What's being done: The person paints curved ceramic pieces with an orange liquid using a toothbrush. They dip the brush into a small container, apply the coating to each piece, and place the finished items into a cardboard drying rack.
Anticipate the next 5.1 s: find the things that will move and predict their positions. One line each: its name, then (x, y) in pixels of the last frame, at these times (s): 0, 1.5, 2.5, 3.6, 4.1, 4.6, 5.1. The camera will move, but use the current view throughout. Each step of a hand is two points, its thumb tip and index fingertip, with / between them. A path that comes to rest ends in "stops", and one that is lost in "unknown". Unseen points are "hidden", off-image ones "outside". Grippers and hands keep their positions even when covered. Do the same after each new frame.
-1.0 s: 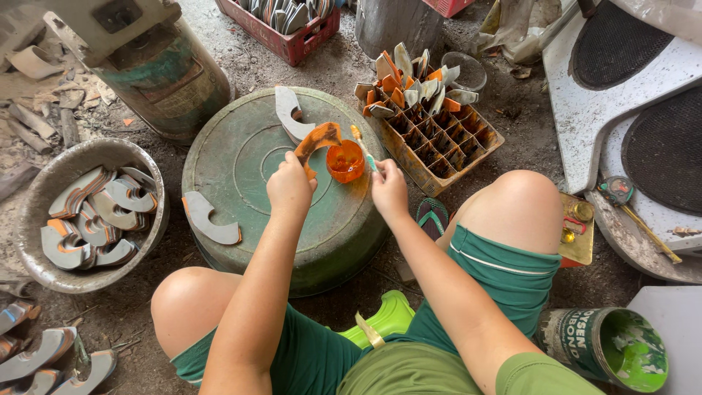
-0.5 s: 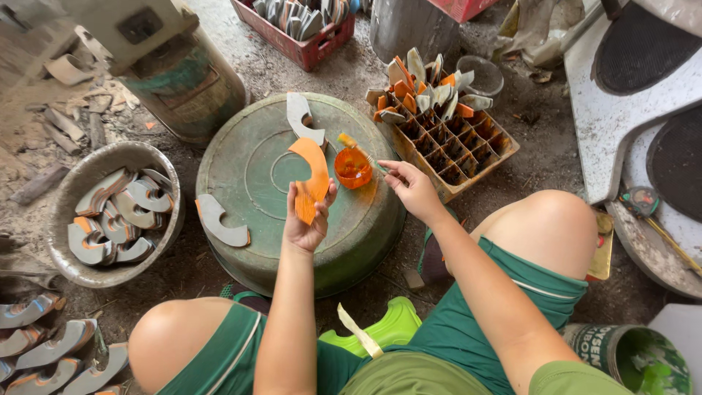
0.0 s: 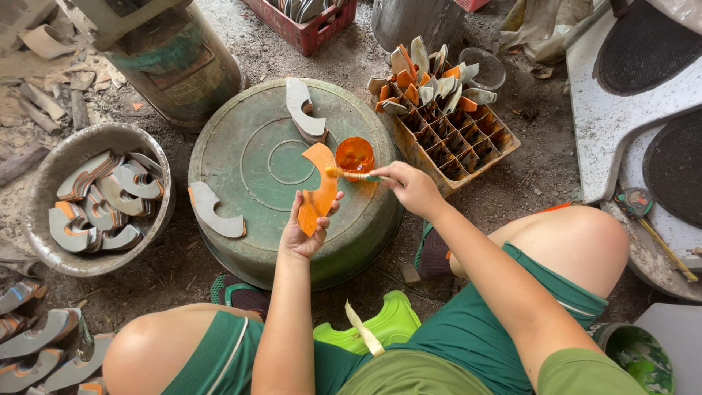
orange curved piece: (325, 187) (340, 186) (340, 187) (341, 187) (349, 193) (347, 192) (336, 188)
toothbrush: (362, 176) (369, 151) (368, 163) (369, 144) (367, 153) (365, 156) (361, 156)
left hand: (297, 191)/(332, 187) (311, 193)/(343, 191) (309, 191)/(342, 189) (310, 194)/(343, 191) (318, 194)/(352, 195) (316, 195)/(348, 195) (305, 191)/(341, 191)
right hand: (389, 181)/(374, 172) (395, 152)/(381, 147) (404, 162)/(382, 155) (395, 153)/(381, 143) (394, 158)/(380, 152) (392, 160)/(378, 155) (385, 164)/(372, 156)

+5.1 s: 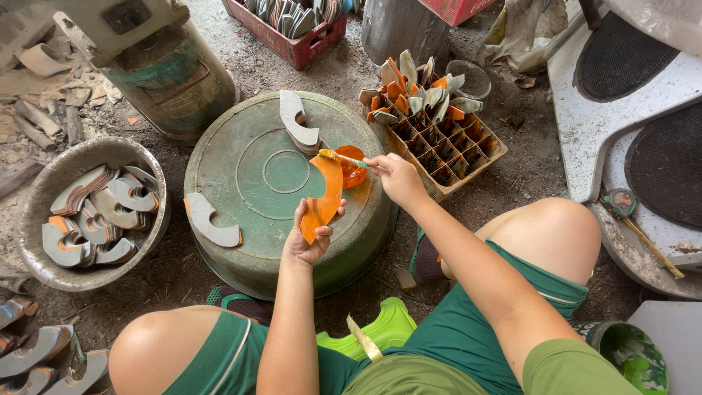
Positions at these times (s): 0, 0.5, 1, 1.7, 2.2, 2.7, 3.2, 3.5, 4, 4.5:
orange curved piece: (330, 193) (329, 192) (330, 192) (334, 195) (324, 191) (327, 189) (294, 156) (288, 153) (294, 155) (283, 153)
toothbrush: (353, 161) (352, 154) (358, 162) (360, 155) (357, 187) (374, 147) (332, 171) (334, 157) (339, 143) (326, 169)
left hand: (299, 197)/(335, 196) (298, 199)/(330, 195) (298, 198)/(331, 195) (302, 199)/(335, 197) (295, 198)/(327, 195) (318, 193)/(332, 193) (311, 193)/(279, 180) (305, 190)/(270, 173) (305, 197)/(270, 170) (300, 192)/(265, 175)
right hand: (377, 169)/(364, 161) (375, 166)/(368, 157) (380, 169)/(370, 160) (389, 161)/(375, 155) (387, 183)/(371, 181) (402, 155)/(393, 144) (351, 185)/(345, 171) (349, 178)/(347, 167) (349, 164)/(347, 153) (341, 184)/(339, 174)

